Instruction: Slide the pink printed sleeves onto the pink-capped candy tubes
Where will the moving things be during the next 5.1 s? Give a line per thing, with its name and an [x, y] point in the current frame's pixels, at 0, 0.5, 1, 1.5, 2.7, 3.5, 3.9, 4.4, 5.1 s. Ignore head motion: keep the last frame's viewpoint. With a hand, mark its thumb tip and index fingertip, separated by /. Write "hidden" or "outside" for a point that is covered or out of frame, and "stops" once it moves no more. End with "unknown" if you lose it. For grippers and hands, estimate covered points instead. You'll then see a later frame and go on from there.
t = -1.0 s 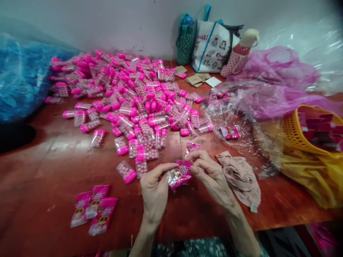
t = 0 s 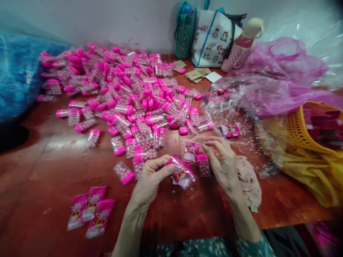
pink printed sleeve: [181, 172] [170, 159] [176, 161] [179, 162] [185, 152] [166, 152] [171, 150] [174, 147] [169, 153]
pink-capped clear candy tube: [204, 166] [204, 162] [197, 174] [195, 177] [193, 170] [179, 168] [182, 168] [181, 166] [176, 179]
left hand: [178, 166]/[180, 169] [166, 156]/[164, 155] [171, 157]/[171, 155] [176, 155]/[176, 155] [192, 162]/[193, 159] [176, 152]/[180, 152] [183, 157]/[191, 157] [180, 156]/[189, 159] [168, 153]/[176, 155]
right hand: [204, 149]/[201, 148] [202, 160]/[203, 155] [190, 169]/[191, 161] [187, 172]/[188, 164] [199, 161]/[203, 152] [182, 169]/[179, 179] [182, 169]/[179, 176] [183, 166]/[178, 172] [174, 182]/[171, 168]

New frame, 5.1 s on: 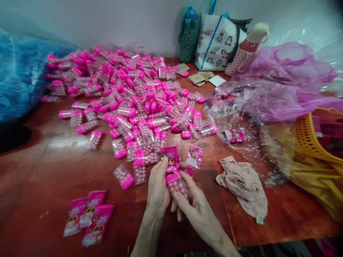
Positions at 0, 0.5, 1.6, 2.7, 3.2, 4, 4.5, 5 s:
pink printed sleeve: [170, 158] [174, 165] [187, 169] [198, 157] [193, 169] [182, 164] [184, 165] [180, 161]
pink-capped clear candy tube: [177, 187] [185, 192] [185, 193] [171, 188] [181, 196] [179, 183] [183, 187] [181, 182]
left hand: [170, 159]/[178, 161] [176, 172]/[185, 180] [189, 179]/[188, 170] [166, 171]/[172, 171] [183, 172]/[183, 166] [179, 166]/[179, 166] [180, 168]/[179, 171] [174, 165]/[170, 164]
right hand: [175, 189]/[173, 174] [182, 189]/[178, 192] [191, 168]/[187, 173] [199, 165]/[196, 165] [199, 170]/[195, 168] [190, 176]/[192, 172] [183, 182]/[180, 172] [177, 189]/[182, 170]

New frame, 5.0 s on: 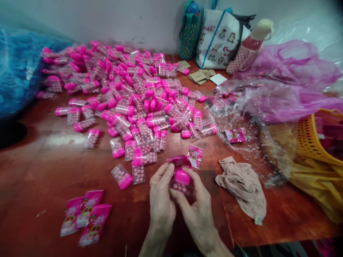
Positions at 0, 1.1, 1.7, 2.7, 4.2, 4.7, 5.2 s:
pink printed sleeve: [179, 161] [179, 180] [183, 178] [168, 171] [172, 181] [174, 179] [182, 178]
pink-capped clear candy tube: [181, 183] [204, 178] [202, 185] [202, 178] [193, 170] [193, 170] [187, 175]
left hand: [173, 166]/[169, 164] [177, 172]/[176, 181] [177, 177]/[180, 167] [166, 170]/[164, 161] [169, 177]/[168, 174] [170, 176]/[170, 174] [160, 175]/[177, 171]
right hand: [176, 190]/[181, 171] [201, 169]/[202, 165] [191, 172]/[193, 173] [204, 160]/[197, 161] [195, 156]/[197, 157] [196, 158]/[194, 159] [201, 157]/[193, 153]

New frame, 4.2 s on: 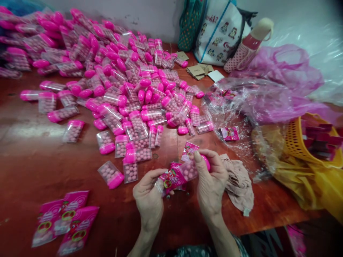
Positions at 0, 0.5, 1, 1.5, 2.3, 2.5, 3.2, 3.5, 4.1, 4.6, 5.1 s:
pink printed sleeve: [169, 179] [171, 178] [182, 177] [188, 189] [186, 185] [180, 189] [183, 190] [182, 182] [181, 184] [182, 184] [191, 184]
pink-capped clear candy tube: [193, 168] [193, 168] [187, 174] [189, 185] [187, 184] [181, 185] [183, 186] [180, 180] [181, 184] [182, 184] [189, 184]
left hand: [166, 176]/[165, 172] [168, 174]/[167, 172] [158, 174]/[176, 170] [187, 184]/[190, 175] [182, 184]/[184, 176] [178, 175]/[183, 170] [182, 176]/[180, 168] [176, 174]/[170, 170] [179, 183]/[183, 177] [178, 185]/[183, 178] [176, 183]/[178, 175]
right hand: [196, 154]/[198, 155] [196, 156]/[194, 157] [201, 155]/[194, 151] [199, 172]/[192, 169] [187, 185]/[188, 178] [187, 182]/[187, 170] [194, 178]/[186, 180] [182, 182]/[182, 175] [187, 181]/[181, 186] [190, 180]/[185, 180] [204, 171]/[200, 175]

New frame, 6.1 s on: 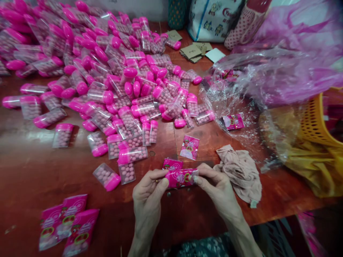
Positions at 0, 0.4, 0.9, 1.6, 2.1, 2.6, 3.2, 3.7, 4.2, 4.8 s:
pink printed sleeve: [183, 178] [191, 185] [189, 183] [191, 189] [192, 202] [187, 199] [172, 192] [158, 190] [160, 194] [164, 191]
pink-capped clear candy tube: [181, 178] [188, 186] [186, 184] [189, 191] [188, 206] [183, 203] [166, 194] [151, 187] [159, 193] [163, 190]
left hand: [167, 180]/[166, 174] [176, 189]/[177, 181] [174, 188]/[177, 179] [179, 189]/[178, 187] [184, 211]/[177, 204] [173, 202]/[163, 198] [161, 190]/[156, 179] [152, 178]/[153, 176] [175, 191]/[174, 188] [174, 187]/[179, 186]
right hand: [195, 178]/[193, 178] [203, 180]/[201, 181] [202, 182]/[200, 181] [203, 183]/[201, 181] [205, 190]/[203, 188] [202, 189]/[200, 187] [187, 197]/[181, 192] [169, 204]/[163, 208] [163, 188]/[159, 186] [167, 183]/[167, 184]

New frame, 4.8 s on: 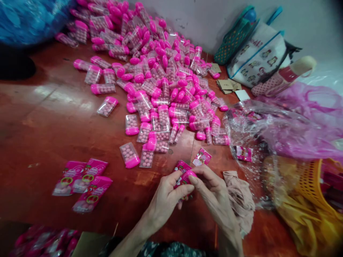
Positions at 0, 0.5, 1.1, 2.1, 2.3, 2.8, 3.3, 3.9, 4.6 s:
pink printed sleeve: [183, 184] [185, 184] [188, 181] [180, 179] [184, 183] [180, 179] [170, 174] [179, 175] [168, 181]
pink-capped clear candy tube: [185, 182] [186, 182] [191, 176] [178, 175] [182, 177] [181, 178] [213, 187] [212, 182] [212, 182]
left hand: [192, 184]/[194, 186] [189, 181]/[194, 174] [191, 185]/[193, 181] [185, 168]/[191, 168] [192, 177]/[193, 175] [188, 185]/[185, 163] [169, 157]/[176, 153] [173, 160]/[178, 161] [159, 171]/[160, 172]
right hand: [191, 178]/[188, 179] [193, 169]/[188, 173] [194, 166]/[193, 169] [179, 186]/[176, 176] [193, 169]/[189, 168] [184, 170]/[184, 174] [213, 175]/[211, 173] [189, 179]/[185, 174] [198, 195]/[194, 190]

